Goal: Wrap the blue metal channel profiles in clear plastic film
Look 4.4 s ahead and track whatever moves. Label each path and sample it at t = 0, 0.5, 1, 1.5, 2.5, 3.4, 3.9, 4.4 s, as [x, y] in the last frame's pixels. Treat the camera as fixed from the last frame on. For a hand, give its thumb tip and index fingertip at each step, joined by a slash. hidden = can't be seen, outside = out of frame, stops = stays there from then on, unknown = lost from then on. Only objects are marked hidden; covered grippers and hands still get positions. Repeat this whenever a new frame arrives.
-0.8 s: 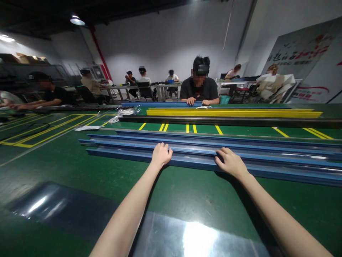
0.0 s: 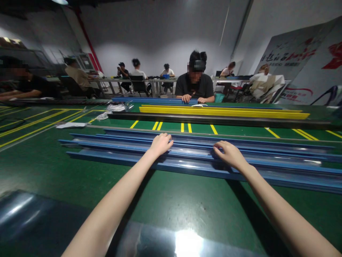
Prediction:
blue metal channel: [208, 142] [202, 140] [200, 139] [200, 136] [188, 191] [190, 195] [193, 188] [195, 176]
left hand: [173, 140]/[171, 141] [184, 144]/[183, 134] [180, 145]/[180, 133] [183, 140]/[180, 128] [171, 189]/[167, 162] [167, 194]/[161, 169] [168, 188]/[161, 167] [166, 177]/[160, 159]
right hand: [215, 148]/[213, 149] [200, 145]/[201, 137] [201, 146]/[201, 136] [207, 142]/[207, 131] [217, 196]/[212, 166] [202, 198]/[206, 177] [199, 191]/[208, 175] [194, 179]/[202, 165]

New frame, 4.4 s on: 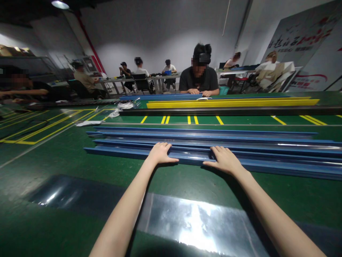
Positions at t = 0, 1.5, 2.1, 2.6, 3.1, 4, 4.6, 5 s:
blue metal channel: [206, 157] [204, 160] [180, 158] [165, 156] [154, 155] [143, 155] stops
left hand: [178, 162]/[171, 148] [206, 153]/[202, 154] [176, 149]/[174, 151] [206, 153]/[203, 153] [193, 151]/[189, 153] [169, 148]/[167, 152] [186, 152]/[185, 150] [207, 155]/[202, 152]
right hand: [204, 163]/[210, 152] [250, 160]/[245, 157] [240, 170]/[246, 156] [216, 167]/[224, 154] [196, 165]/[205, 152] [240, 172]/[243, 158] [227, 168]/[230, 155] [225, 167]/[228, 153]

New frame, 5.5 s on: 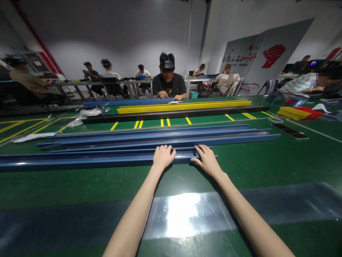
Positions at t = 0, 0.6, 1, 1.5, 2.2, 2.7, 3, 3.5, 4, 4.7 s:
blue metal channel: [110, 159] [114, 159] [117, 159] stops
long clear plastic film strip: [174, 216] [174, 216] [174, 216] [173, 216] [173, 196] stops
small clear plastic film piece: hidden hidden hidden hidden [184, 189] [187, 180] [187, 179] [189, 167] [192, 158] [186, 155]
left hand: [174, 150]/[171, 150] [173, 150]/[171, 150] [172, 150]/[171, 150] [172, 150]/[170, 149] [173, 151]/[172, 149] [173, 151]/[172, 149] [174, 151]/[172, 149] [182, 150]/[183, 151] [175, 166]/[174, 164] [171, 151]/[173, 148]
right hand: [191, 158]/[195, 147] [194, 161]/[195, 150] [188, 192]/[189, 184] [192, 210]/[192, 201] [200, 182]/[200, 180] [204, 181]/[204, 177] [204, 182]/[205, 176] [201, 168]/[204, 167] [214, 154]/[213, 152] [198, 159]/[197, 151]

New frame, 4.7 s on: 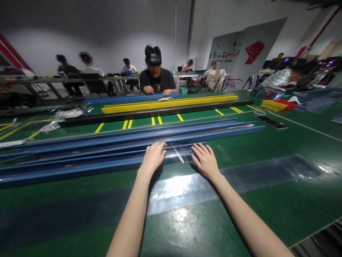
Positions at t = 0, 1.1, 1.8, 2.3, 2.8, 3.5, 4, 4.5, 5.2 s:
left hand: [164, 151]/[167, 147] [181, 163]/[174, 147] [173, 164]/[172, 147] [182, 156]/[179, 147] [181, 156]/[179, 155] [186, 161]/[183, 152] [174, 152]/[170, 155] [187, 161]/[185, 151] [177, 153]/[173, 153]
right hand: [192, 156]/[191, 148] [207, 149]/[206, 143] [205, 150]/[201, 148] [193, 158]/[189, 151] [205, 151]/[203, 149] [193, 158]/[191, 151] [204, 151]/[203, 150] [192, 161]/[190, 152] [204, 152]/[202, 150]

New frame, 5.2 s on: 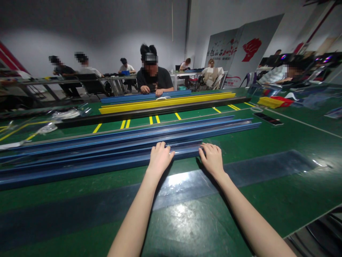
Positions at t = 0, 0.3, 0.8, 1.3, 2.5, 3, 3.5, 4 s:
blue metal channel: [104, 166] [104, 166] [105, 166] [108, 165] [111, 163] stops
left hand: [174, 151]/[170, 151] [183, 157]/[182, 148] [180, 156]/[177, 153] [181, 157]/[178, 149] [180, 158]/[177, 149] [182, 159]/[181, 150] [182, 159]/[180, 153] [181, 158]/[182, 151]
right hand: [200, 150]/[199, 147] [192, 155]/[191, 148] [197, 152]/[195, 147] [198, 151]/[197, 149] [193, 155]/[191, 150] [204, 149]/[202, 144] [208, 148]/[203, 149] [210, 148]/[204, 149]

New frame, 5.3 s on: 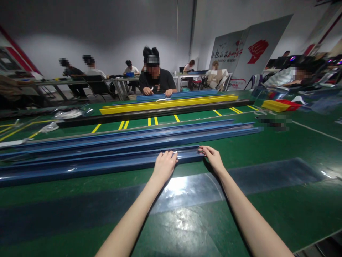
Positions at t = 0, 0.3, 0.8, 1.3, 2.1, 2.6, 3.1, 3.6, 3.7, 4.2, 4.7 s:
right hand: [203, 147]/[199, 148] [203, 148]/[199, 148] [203, 150]/[199, 150] [203, 150]/[199, 150] [206, 156]/[198, 151] stops

